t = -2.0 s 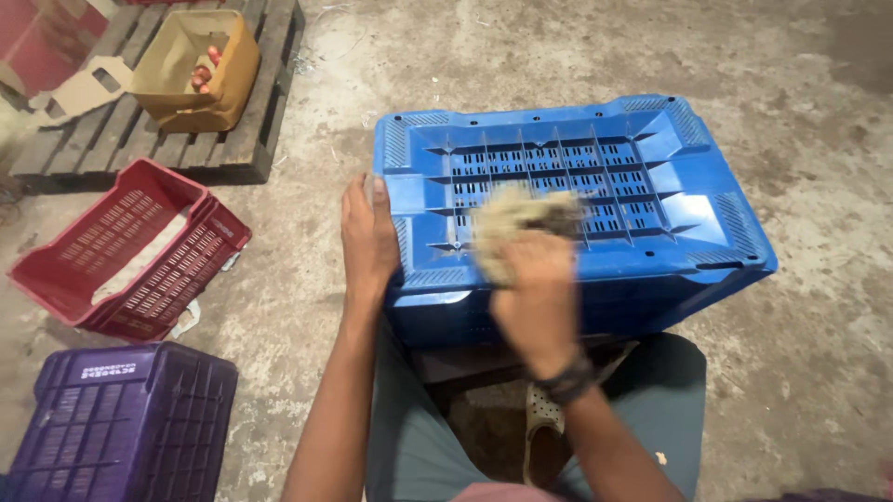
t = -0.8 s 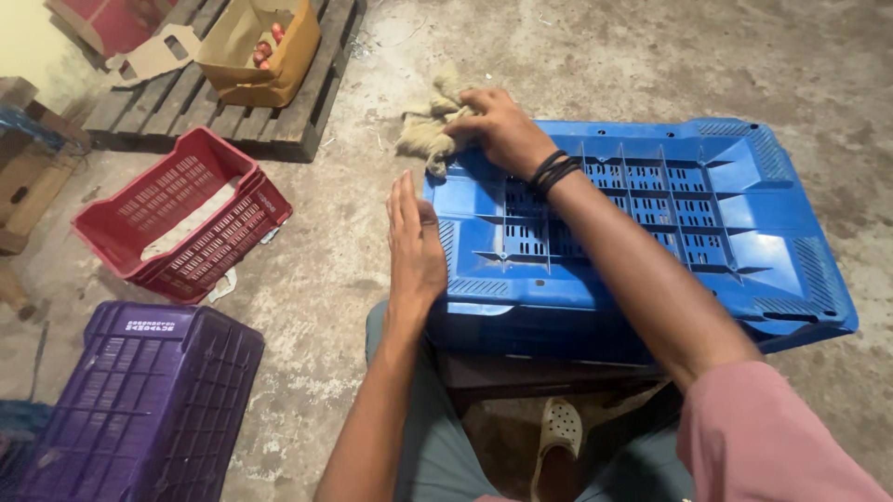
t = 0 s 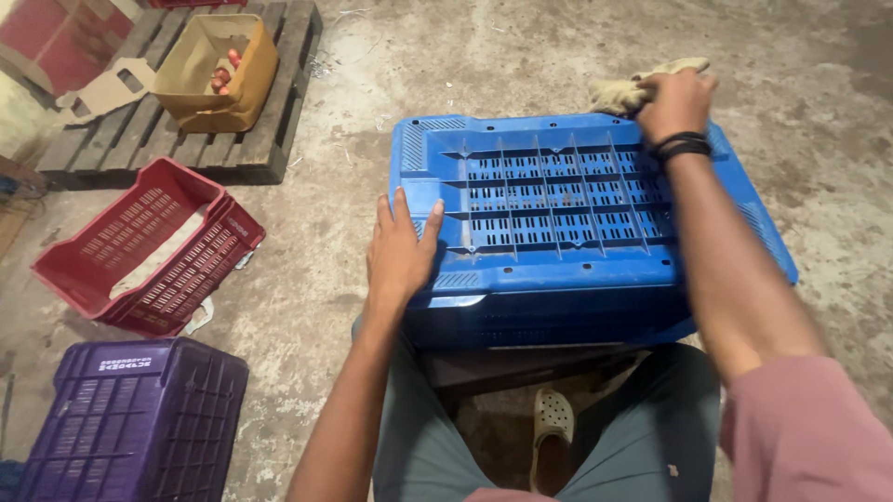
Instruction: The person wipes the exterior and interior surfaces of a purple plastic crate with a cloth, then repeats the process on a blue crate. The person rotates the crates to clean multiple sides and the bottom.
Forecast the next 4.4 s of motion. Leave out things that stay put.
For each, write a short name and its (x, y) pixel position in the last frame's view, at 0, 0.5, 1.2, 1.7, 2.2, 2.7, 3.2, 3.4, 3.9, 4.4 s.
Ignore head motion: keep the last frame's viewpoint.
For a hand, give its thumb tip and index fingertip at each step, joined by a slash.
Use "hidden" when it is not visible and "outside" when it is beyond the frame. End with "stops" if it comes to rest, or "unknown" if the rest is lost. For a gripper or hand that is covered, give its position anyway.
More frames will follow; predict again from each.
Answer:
beige cleaning cloth: (642, 88) (451, 84) (741, 165) (622, 227) (436, 248) (423, 223) (426, 152) (454, 246) (481, 149) (483, 174)
left hand: (439, 209)/(395, 190) (443, 211)/(399, 193) (429, 205)/(397, 191) (406, 202)/(396, 182) (345, 208)/(397, 182) (353, 211)/(391, 170) (388, 209)/(393, 175) (376, 208)/(386, 174) (402, 205)/(410, 180) (410, 206)/(413, 185)
right hand: (647, 102)/(640, 86) (449, 117)/(431, 111) (774, 209)/(762, 179) (589, 284)/(565, 247) (449, 307)/(414, 296) (448, 250)/(417, 234) (454, 180)/(428, 167) (487, 280)/(453, 269) (515, 150)/(491, 148) (528, 199)/(498, 186)

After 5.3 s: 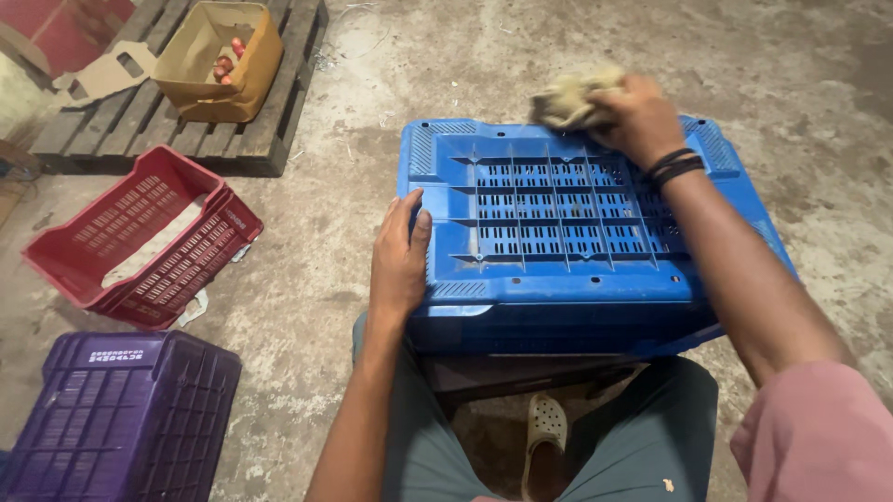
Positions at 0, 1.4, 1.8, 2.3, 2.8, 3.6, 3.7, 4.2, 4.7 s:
blue plastic crate: (586, 233) (587, 232) (583, 234) (586, 232) (582, 231) (581, 232) (577, 230) (589, 231) (577, 202)
beige cleaning cloth: (578, 102) (632, 181) (662, 221) (473, 252) (689, 135) (713, 289) (814, 208) (743, 175) (767, 264)
left hand: (424, 212)/(420, 190) (433, 213)/(415, 196) (437, 216)/(407, 196) (425, 217)/(410, 202) (441, 221)/(412, 197) (426, 214)/(387, 196) (420, 213)/(381, 198) (445, 200)/(434, 181) (356, 223)/(380, 220)
right hand: (594, 129)/(588, 99) (671, 220)/(647, 191) (659, 273)/(656, 234) (488, 300)/(459, 265) (706, 171)/(703, 138) (749, 317)/(760, 260) (814, 275)/(854, 226) (759, 182)/(772, 178) (777, 275)/(788, 252)

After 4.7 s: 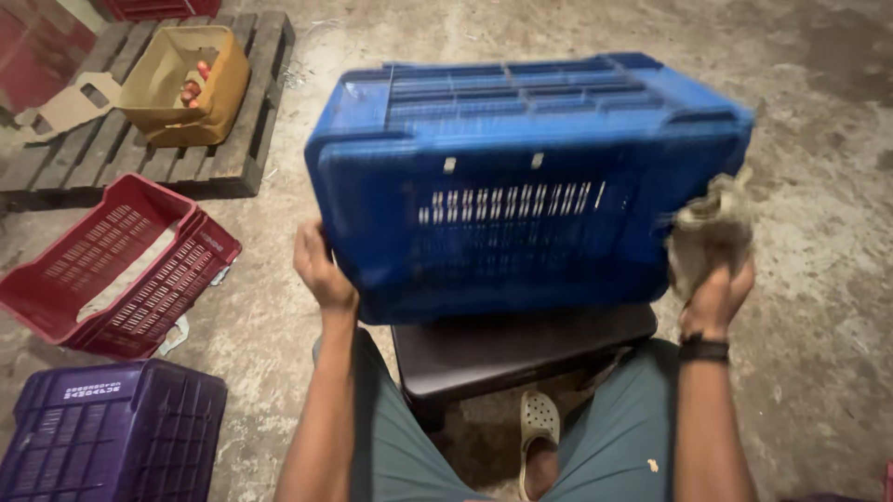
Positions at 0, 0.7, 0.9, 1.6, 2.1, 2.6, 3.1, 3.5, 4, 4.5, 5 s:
blue plastic crate: (519, 188) (525, 212) (525, 212) (515, 213) (519, 210) (513, 218) (522, 217) (516, 217) (512, 211) (518, 217) (519, 213)
beige cleaning cloth: (709, 234) (837, 179) (684, 166) (667, 166) (642, 132) (648, 139) (661, 153) (645, 122) (646, 143) (644, 108) (681, 174)
left hand: (306, 226)/(332, 222) (317, 311)/(327, 265) (472, 208)/(461, 182) (468, 193)/(433, 189) (483, 204)/(436, 175) (479, 210)/(453, 166) (490, 214)/(458, 160) (487, 216)/(455, 162) (474, 202)/(448, 161) (444, 187)/(449, 167) (414, 188)/(440, 164)
right hand: (718, 244)/(728, 222) (822, 226)/(877, 210) (712, 185)/(731, 154) (691, 174)/(691, 153) (672, 167)/(672, 147) (685, 158)/(683, 126) (692, 191)/(693, 156) (680, 141)/(679, 106) (682, 185)/(677, 158) (692, 118)/(687, 103) (727, 211)/(713, 183)

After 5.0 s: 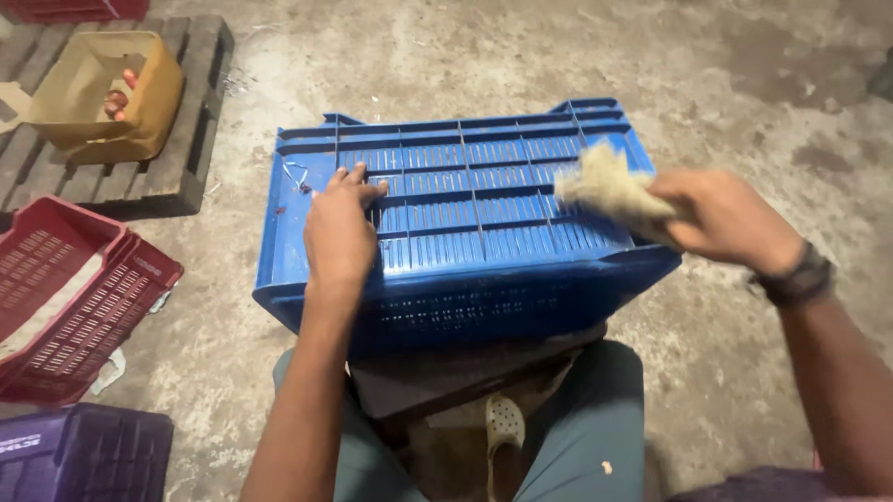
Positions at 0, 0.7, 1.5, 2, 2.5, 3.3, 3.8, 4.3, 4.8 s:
beige cleaning cloth: (614, 190) (562, 85) (550, 122) (416, 165) (538, 130) (493, 148) (402, 155) (457, 150) (455, 128)
left hand: (358, 207)/(384, 182) (371, 204)/(381, 189) (418, 212)/(376, 196) (395, 191)/(348, 149) (388, 197)/(384, 159) (364, 179)/(332, 142) (375, 185)/(337, 146) (354, 174)/(346, 155) (289, 186)/(295, 169)
right hand: (656, 224)/(643, 198) (597, 95)/(596, 84) (581, 127)/(583, 114) (396, 197)/(375, 165) (569, 144)/(572, 128) (543, 166)/(514, 140) (396, 174)/(395, 162) (508, 171)/(484, 141) (483, 159)/(481, 129)

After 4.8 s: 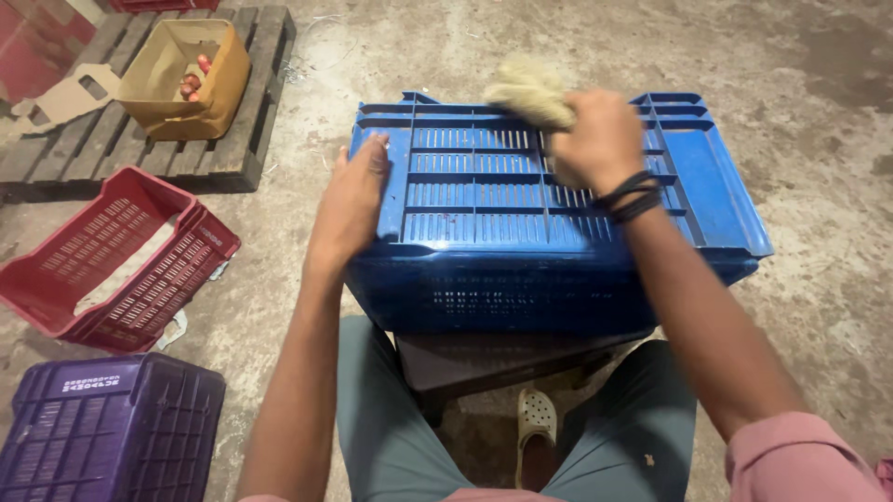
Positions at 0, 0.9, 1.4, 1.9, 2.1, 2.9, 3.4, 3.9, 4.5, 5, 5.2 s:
blue plastic crate: (547, 215) (549, 209) (549, 211) (547, 213) (555, 213) (553, 212) (552, 203) (553, 204) (539, 198) (534, 196) (528, 195)
beige cleaning cloth: (536, 100) (413, 163) (385, 135) (374, 149) (386, 133) (396, 140) (397, 137) (425, 176) (561, 150) (431, 198) (579, 180)
left hand: (382, 147)/(382, 134) (323, 139)/(353, 117) (298, 149)/(331, 114) (294, 148)/(340, 113) (297, 148)/(336, 108) (302, 144)/(334, 110) (290, 142)/(330, 107) (297, 136)/(333, 113) (314, 136)/(345, 127) (294, 135)/(338, 123) (293, 131)/(340, 124)
right hand: (562, 132)/(562, 102) (417, 194)/(391, 191) (390, 145)/(369, 147) (395, 139)/(381, 140) (391, 141)/(382, 137) (415, 150)/(401, 147) (442, 142)/(413, 132) (428, 212)/(396, 203) (582, 203)/(568, 154) (458, 236)/(424, 214) (614, 221)/(598, 188)

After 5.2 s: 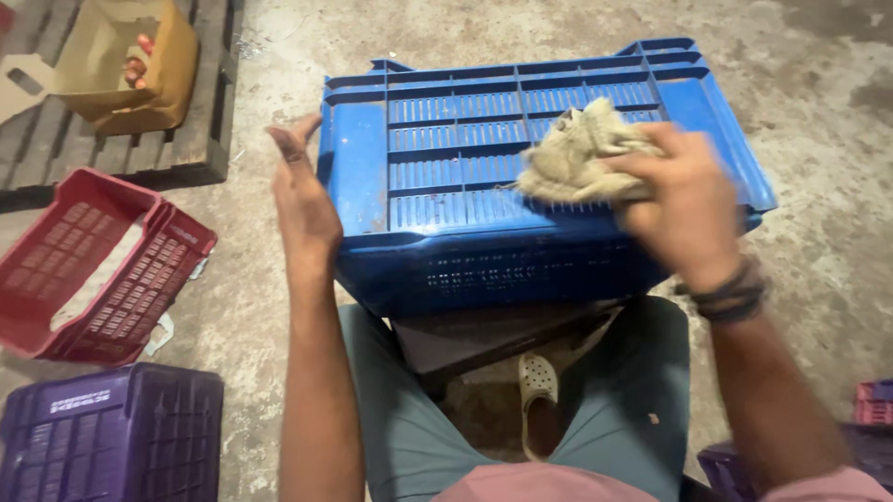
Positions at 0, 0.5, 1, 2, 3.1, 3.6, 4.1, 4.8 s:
beige cleaning cloth: (586, 158) (445, 185) (601, 191) (410, 154) (560, 119) (452, 100) (616, 96) (461, 83)
left hand: (271, 133)/(320, 117) (267, 146)/(314, 111) (277, 141)/(302, 119) (309, 137)/(329, 148) (427, 136)/(376, 107) (398, 119)/(346, 96) (419, 127)/(370, 100) (409, 126)/(372, 99)
right hand: (626, 198)/(607, 164) (448, 230)/(415, 200) (637, 215)/(612, 204) (367, 201)/(339, 178) (493, 105)/(494, 103) (471, 134)/(451, 107) (648, 85)/(637, 58) (495, 94)/(472, 71)

